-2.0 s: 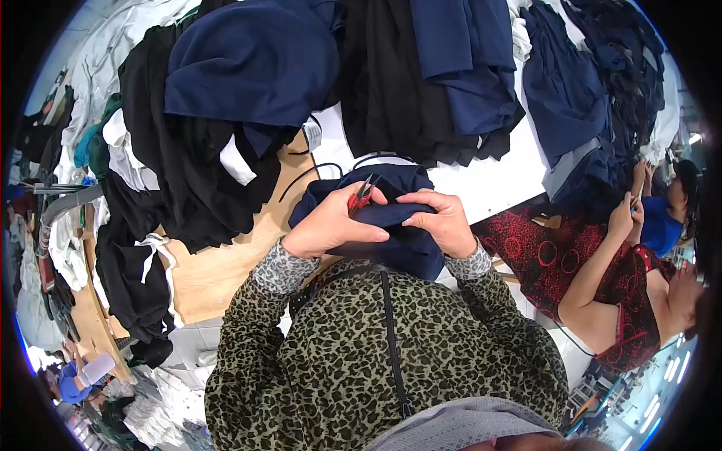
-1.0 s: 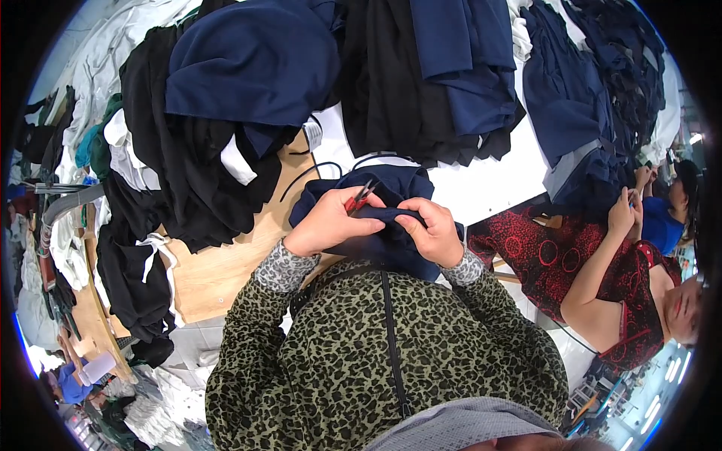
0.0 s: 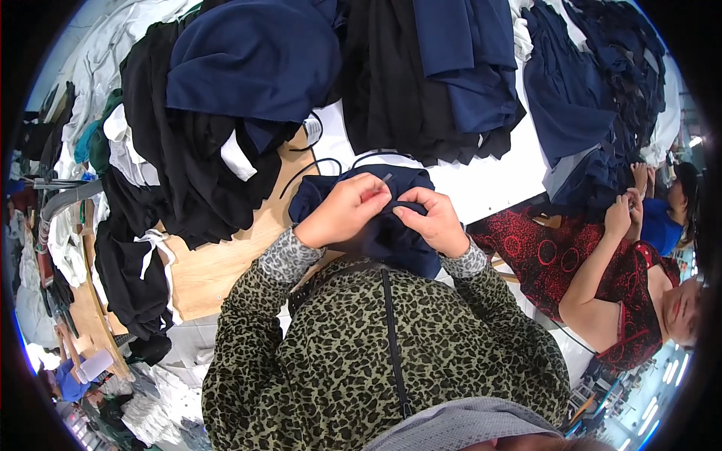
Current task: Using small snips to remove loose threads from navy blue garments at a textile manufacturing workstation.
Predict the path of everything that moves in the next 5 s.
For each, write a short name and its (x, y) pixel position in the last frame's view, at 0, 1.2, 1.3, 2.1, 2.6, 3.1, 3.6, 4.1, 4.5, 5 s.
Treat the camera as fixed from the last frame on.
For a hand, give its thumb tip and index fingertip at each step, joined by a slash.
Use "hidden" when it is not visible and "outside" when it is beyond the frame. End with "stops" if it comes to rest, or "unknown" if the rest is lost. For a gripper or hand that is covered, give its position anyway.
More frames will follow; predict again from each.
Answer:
red-handled thread snips: (377, 188) (375, 173) (371, 172) (364, 189) (391, 186) (384, 185) (377, 183) (382, 186) (374, 178) (359, 160)
left hand: (387, 201)/(382, 196) (390, 188)/(390, 198) (390, 189)/(389, 198) (375, 205)/(362, 175) (395, 193)/(388, 183) (397, 179)/(393, 182) (386, 198)/(369, 175) (392, 198)/(376, 176) (387, 186)/(381, 171) (379, 173)/(378, 168)
right hand: (397, 211)/(397, 206) (402, 207)/(399, 204) (402, 206)/(399, 203) (411, 188)/(408, 185) (403, 203)/(402, 196) (403, 197)/(399, 192) (406, 176)/(408, 171) (401, 186)/(408, 177) (400, 195)/(398, 189) (409, 190)/(404, 185)

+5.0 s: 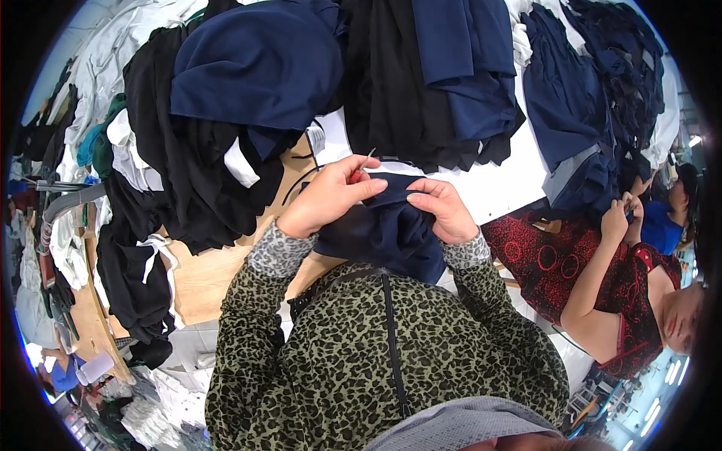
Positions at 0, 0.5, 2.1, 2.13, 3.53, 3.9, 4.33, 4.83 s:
red-handled thread snips: (361, 168) (373, 199) stops
left hand: (381, 180)/(379, 175) (383, 219)/(376, 191) (384, 216)/(379, 193) (384, 216)/(379, 193) (382, 219)/(380, 193) stops
right hand: (410, 197)/(406, 192) (410, 195)/(406, 187) (408, 196)/(403, 188) (408, 196)/(403, 188) (402, 204)/(400, 196) (402, 205)/(400, 197) stops

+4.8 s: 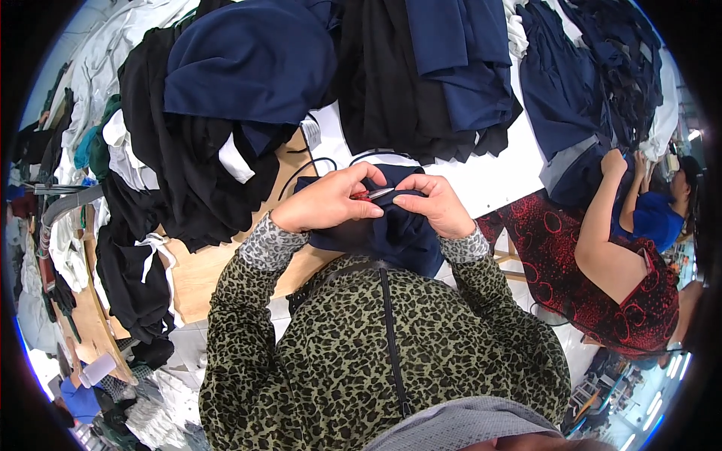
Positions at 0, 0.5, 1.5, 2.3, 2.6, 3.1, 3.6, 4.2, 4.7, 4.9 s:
red-handled thread snips: (371, 195) (371, 183) (364, 181) (372, 174) (394, 191) (370, 188) (359, 186) (369, 185) stops
left hand: (379, 212)/(381, 185) (389, 206)/(387, 184) (384, 196)/(376, 181) (384, 189)/(379, 191) (393, 194)/(388, 187) (388, 204)/(386, 187) (385, 205)/(380, 192) (384, 202)/(382, 186) (385, 201)/(380, 191) (379, 200)/(376, 190)

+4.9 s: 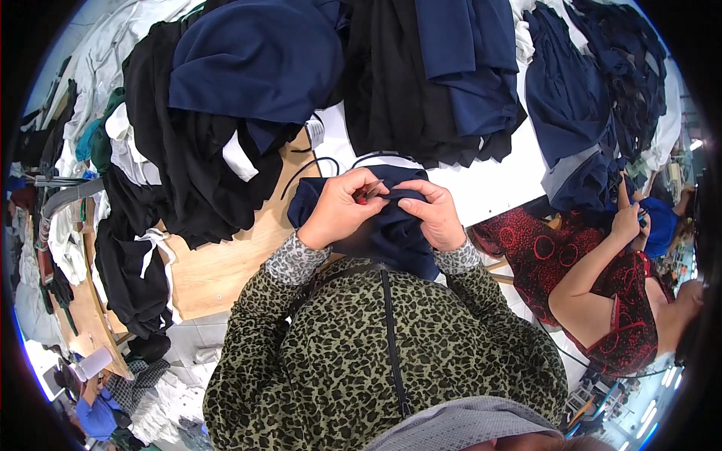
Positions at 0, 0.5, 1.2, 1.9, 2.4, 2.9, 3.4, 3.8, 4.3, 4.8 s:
red-handled thread snips: (370, 191) (376, 191) (376, 171) (370, 156) (405, 178) (401, 179) (377, 178) (379, 177) (373, 186) (370, 189)
navy blue garment with thin straps: (379, 223) (380, 226) (381, 225) (382, 218) (399, 224) (398, 225) (384, 220) stops
left hand: (384, 203)/(380, 193) (388, 196)/(388, 188) (397, 183)/(393, 189) (391, 166)/(384, 160) (409, 194)/(398, 167) (406, 193)/(395, 169) (403, 189)/(400, 167) (401, 190)/(400, 176) (394, 194)/(391, 187) (392, 199)/(390, 188)
right hand: (402, 201)/(397, 188) (403, 201)/(401, 191) (401, 203)/(399, 192) (412, 185)/(412, 176) (418, 176)/(421, 166) (416, 179)/(419, 170) (416, 190)/(417, 174) (414, 189)/(413, 175) (408, 195)/(405, 184) (406, 199)/(402, 186)

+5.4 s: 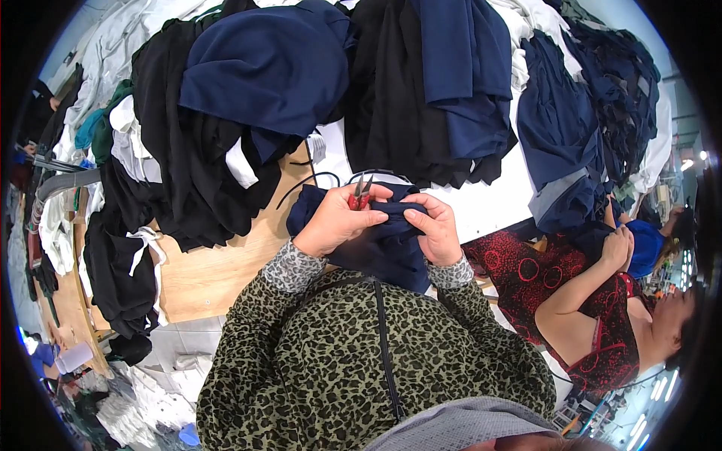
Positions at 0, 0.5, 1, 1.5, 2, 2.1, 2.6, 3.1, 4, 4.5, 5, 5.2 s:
red-handled thread snips: (360, 195) (359, 198) (373, 197) (358, 193) (357, 187) (355, 185) (370, 206) (365, 213) (354, 214) (359, 219) (363, 224) (365, 226)
left hand: (385, 217)/(388, 198) (385, 214)/(386, 202) (389, 214)/(390, 208) (378, 206)/(384, 202) (384, 191)/(382, 190) (379, 192)/(378, 192) (386, 224)/(381, 210) (384, 220)/(382, 208) (384, 232)/(385, 208) (383, 230)/(389, 212) (385, 235)/(390, 217) (384, 236)/(389, 221)

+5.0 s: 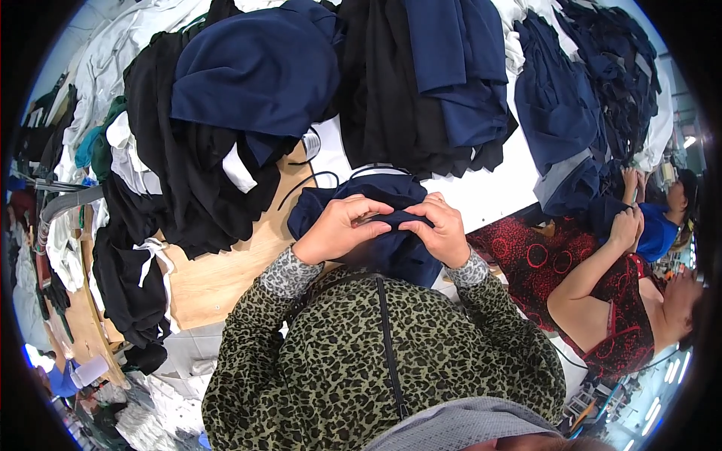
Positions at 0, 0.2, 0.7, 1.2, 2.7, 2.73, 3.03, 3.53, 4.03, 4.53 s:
red-handled thread snips: (364, 220) (365, 222) (360, 216) (354, 209) (350, 196) (348, 196) (375, 222) (376, 219) (362, 210) (397, 230)
left hand: (387, 230)/(390, 211) (385, 231)/(390, 215) (384, 227)/(387, 215) (383, 223)/(385, 212) (378, 197)/(373, 195) (376, 196)/(372, 194) (386, 212)/(387, 203) (387, 211)/(389, 201) (382, 201)/(383, 194) (379, 217)/(377, 212)
right hand: (403, 226)/(408, 213) (402, 228)/(407, 211) (398, 226)/(401, 213) (393, 221)/(393, 215) (392, 215)/(400, 205) (393, 215)/(400, 206) (396, 217)/(401, 206) (400, 215)/(406, 205) (395, 214)/(403, 208) (394, 215)/(400, 206)

